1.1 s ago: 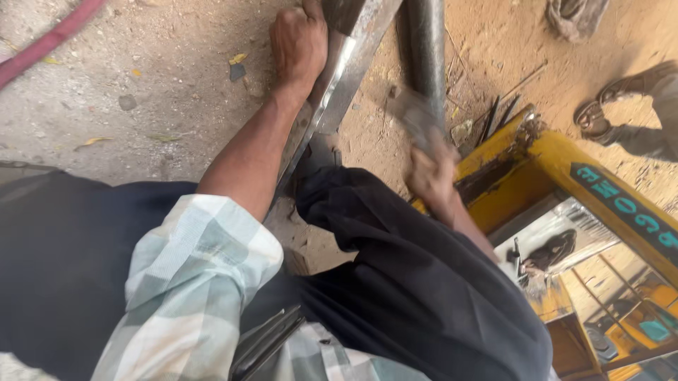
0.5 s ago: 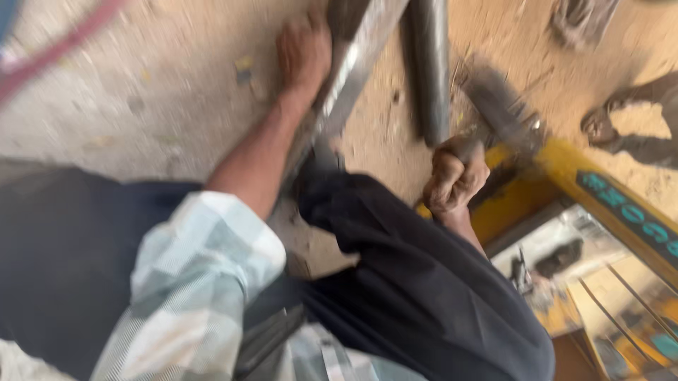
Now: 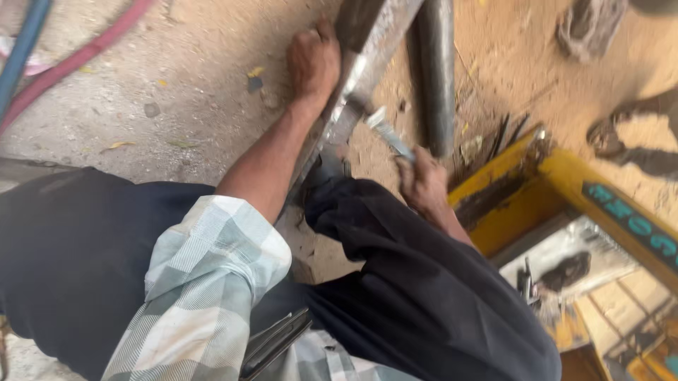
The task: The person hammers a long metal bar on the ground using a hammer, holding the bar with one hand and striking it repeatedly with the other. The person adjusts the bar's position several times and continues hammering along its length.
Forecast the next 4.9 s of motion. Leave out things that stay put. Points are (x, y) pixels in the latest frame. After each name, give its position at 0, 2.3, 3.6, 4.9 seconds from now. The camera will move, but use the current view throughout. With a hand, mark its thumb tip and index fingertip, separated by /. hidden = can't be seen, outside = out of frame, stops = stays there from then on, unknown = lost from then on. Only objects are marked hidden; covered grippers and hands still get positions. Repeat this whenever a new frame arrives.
steel-handled hammer: (388, 132) (379, 113) (406, 119) (545, 243)
long shiny sheet-metal strip: (358, 61) hidden (359, 48) (343, 66)
right hand: (404, 155)/(409, 153) (395, 147)/(399, 149) (424, 145)/(421, 150) (466, 181)/(452, 161)

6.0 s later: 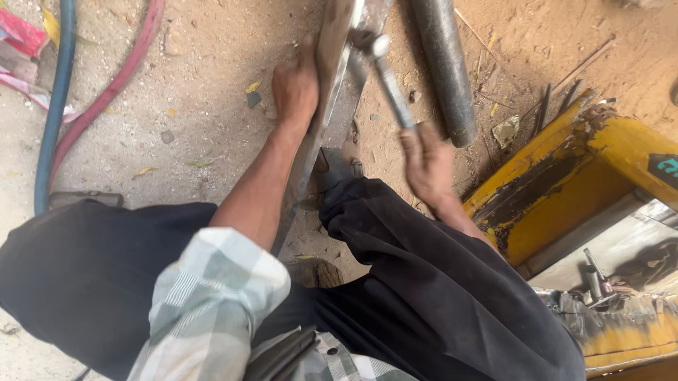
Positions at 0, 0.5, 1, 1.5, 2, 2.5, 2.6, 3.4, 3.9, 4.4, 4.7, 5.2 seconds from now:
steel-handled hammer: (390, 83) (451, 78) (418, 102) (392, 77) (452, 61) (413, 71) (407, 45) (396, 75) (422, 88) (414, 63) (442, 84) (442, 45)
long shiny sheet-metal strip: (337, 53) (346, 51) (342, 49) (335, 45) (341, 38) (343, 33) (343, 26) (346, 16) (344, 23) (338, 32) (340, 50) (347, 24)
left hand: (305, 42)/(311, 77) (311, 31)/(312, 50) (303, 30)/(306, 66) (304, 50)/(308, 91) (310, 30)/(313, 65) (309, 29)/(316, 66) (309, 28)/(314, 63) outside/(305, 26) (308, 4)/(325, 37) (314, 21)/(319, 51) (318, 8)/(318, 24) (311, 4)/(317, 48)
right hand: (411, 133)/(414, 142) (436, 125)/(437, 119) (418, 134)/(422, 127) (408, 129)/(408, 133) (432, 125)/(435, 116) (420, 105)/(422, 92) (421, 105)/(428, 98) (424, 123)/(422, 128) (420, 115)/(426, 119) (426, 119)/(425, 129) (450, 124)/(445, 118) (438, 104)/(440, 96)

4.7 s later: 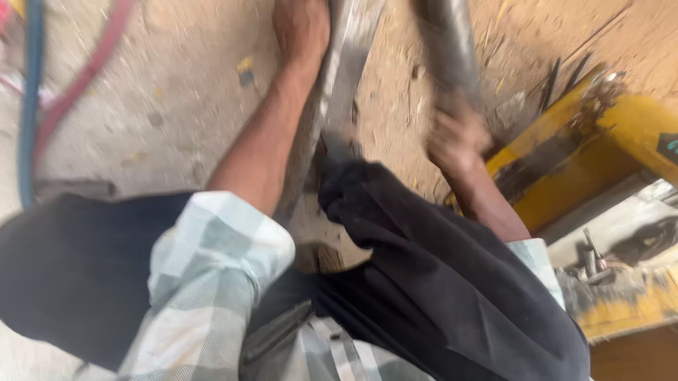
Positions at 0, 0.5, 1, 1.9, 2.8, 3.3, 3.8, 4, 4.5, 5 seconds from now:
steel-handled hammer: (450, 58) (451, 13) (545, 139) (383, 73) (554, 87) (393, 59) (462, 33) (393, 62) (383, 56) (506, 140)
long shiny sheet-metal strip: (339, 19) outside (339, 1) outside outside outside outside outside outside outside
left hand: outside outside/(314, 16) outside/(315, 9) outside/(314, 9) outside/(317, 12) outside outside outside outside/(322, 20) unknown
right hand: (458, 103)/(452, 96) (444, 79)/(446, 71) (459, 132)/(445, 129) (397, 112)/(410, 115) (465, 114)/(447, 110) (437, 98)/(438, 102) (447, 100)/(440, 100) (426, 96)/(429, 104) (394, 100)/(409, 107) (426, 102)/(427, 100)

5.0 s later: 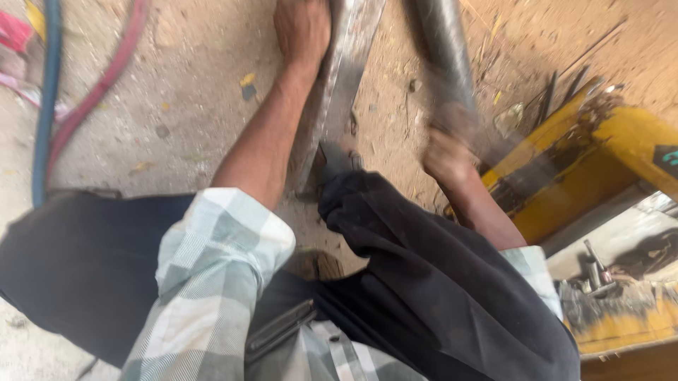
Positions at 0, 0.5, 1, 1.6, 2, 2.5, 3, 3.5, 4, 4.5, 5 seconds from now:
steel-handled hammer: (503, 148) (418, 30) (605, 182) (388, 71) (440, 62) (521, 50) (445, 109) (419, 51) (382, 67) (531, 175) (418, 31)
right hand: (424, 112)/(425, 111) (425, 100)/(427, 107) (487, 144)/(469, 134) (398, 115)/(415, 121) (432, 119)/(426, 130) (457, 100)/(450, 95) (450, 122)/(438, 116) (431, 114)/(437, 105) (393, 114)/(408, 119) (457, 120)/(447, 112) (426, 102)/(426, 98)

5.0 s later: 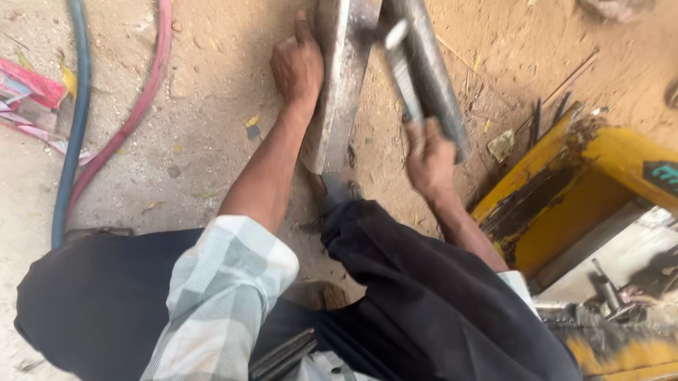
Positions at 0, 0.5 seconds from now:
steel-handled hammer: (403, 72) (480, 100)
long shiny sheet-metal strip: (337, 21) (338, 48)
right hand: (416, 132)/(416, 128) (427, 151)/(441, 139)

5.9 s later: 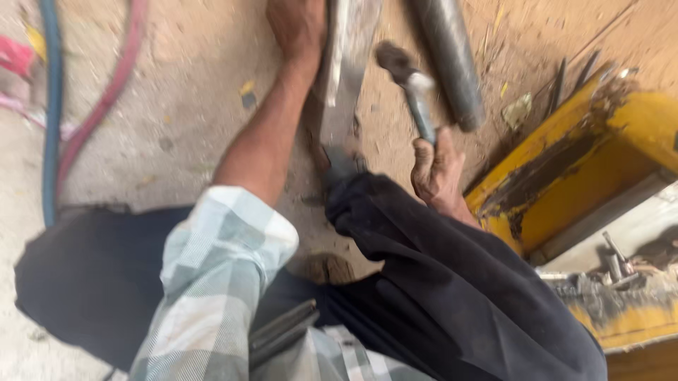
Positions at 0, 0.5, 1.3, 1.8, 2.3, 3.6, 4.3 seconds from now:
steel-handled hammer: (417, 104) (378, 95) (380, 116) stops
long shiny sheet-metal strip: (339, 15) (318, 9) outside outside hidden outside outside
rusty iron rail block: (351, 72) (351, 72) (351, 72) (351, 72) (351, 72) (351, 72) outside
left hand: outside outside/(283, 5) outside/(235, 12) (228, 144)/(235, 142) (263, 289)/(249, 237) outside outside
right hand: (419, 137)/(425, 142) (399, 120)/(414, 129) (389, 193)/(396, 198) (443, 101)/(448, 96) outside outside outside

